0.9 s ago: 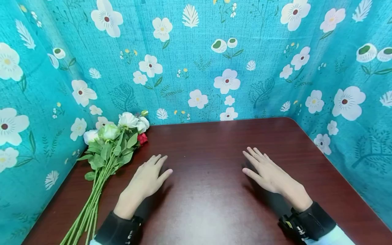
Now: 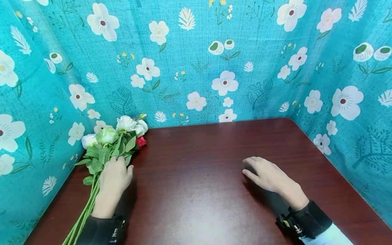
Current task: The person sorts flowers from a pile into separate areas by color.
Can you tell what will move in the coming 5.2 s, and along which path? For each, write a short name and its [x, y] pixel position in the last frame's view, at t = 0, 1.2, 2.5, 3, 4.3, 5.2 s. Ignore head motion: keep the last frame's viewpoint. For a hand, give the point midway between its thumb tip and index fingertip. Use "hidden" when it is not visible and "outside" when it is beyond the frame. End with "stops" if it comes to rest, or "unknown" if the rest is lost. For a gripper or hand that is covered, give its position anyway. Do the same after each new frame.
open white rose: [115, 150] [115, 150] [119, 156] [127, 148] [171, 147] [193, 149]
left hand: [124, 165] [101, 177] [105, 177] [121, 167] [164, 166] [189, 168]
right hand: [239, 167] [238, 169] [235, 168] [236, 168] [224, 168] [202, 182]

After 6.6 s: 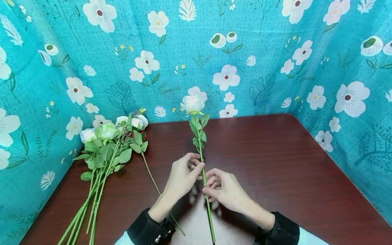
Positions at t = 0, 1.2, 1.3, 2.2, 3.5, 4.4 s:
open white rose: [201, 151] [199, 156] [199, 156] [225, 156] [263, 157] [278, 161]
left hand: [199, 161] [200, 163] [200, 163] [187, 175] [182, 183] [179, 183]
right hand: [199, 184] [200, 183] [200, 183] [227, 174] [263, 174] [284, 178]

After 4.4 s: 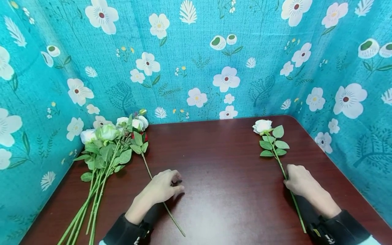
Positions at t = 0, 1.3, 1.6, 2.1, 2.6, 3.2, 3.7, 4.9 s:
white rosebud: [146, 164] [146, 164] [146, 164] [146, 164] [149, 161] [152, 159] [155, 160] [180, 154]
left hand: [179, 184] [153, 165] [145, 166] [144, 172] [146, 174] [146, 170] [150, 165] [174, 162]
right hand: [283, 179] [283, 173] [269, 163] [247, 164] [237, 168] [232, 169] [229, 170] [215, 170]

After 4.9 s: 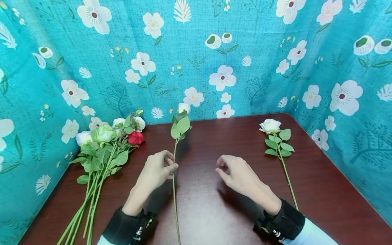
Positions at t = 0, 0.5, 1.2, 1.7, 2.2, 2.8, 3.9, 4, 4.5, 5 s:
white rosebud: [175, 157] [186, 151] [193, 147] [196, 148] [196, 151] [197, 152] [216, 150] [219, 150] [230, 150] [241, 154]
left hand: [171, 163] [184, 161] [192, 160] [196, 160] [195, 158] [196, 159] [197, 172] [197, 174] [195, 182] [194, 183]
right hand: [212, 170] [200, 174] [192, 179] [194, 181] [193, 185] [194, 183] [212, 170] [215, 169] [226, 165] [239, 168]

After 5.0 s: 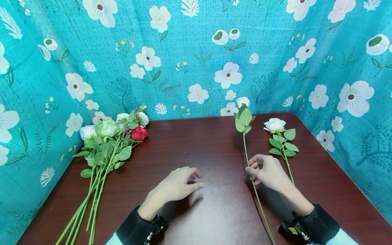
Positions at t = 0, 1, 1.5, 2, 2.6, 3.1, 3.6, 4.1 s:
white rosebud: [246, 153] [266, 160] [274, 162] [278, 164] [281, 165] [287, 166] [284, 166] [284, 166]
right hand: [243, 167] [264, 173] [273, 175] [279, 178] [286, 175] [289, 176] [285, 174] [266, 162]

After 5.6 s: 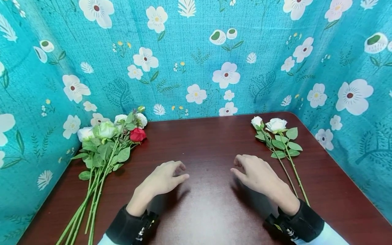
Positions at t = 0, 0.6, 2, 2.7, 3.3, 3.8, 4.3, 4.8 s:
left hand: [182, 173] [167, 166] [116, 158] [103, 170] [99, 170] [99, 171] [99, 173] [96, 170]

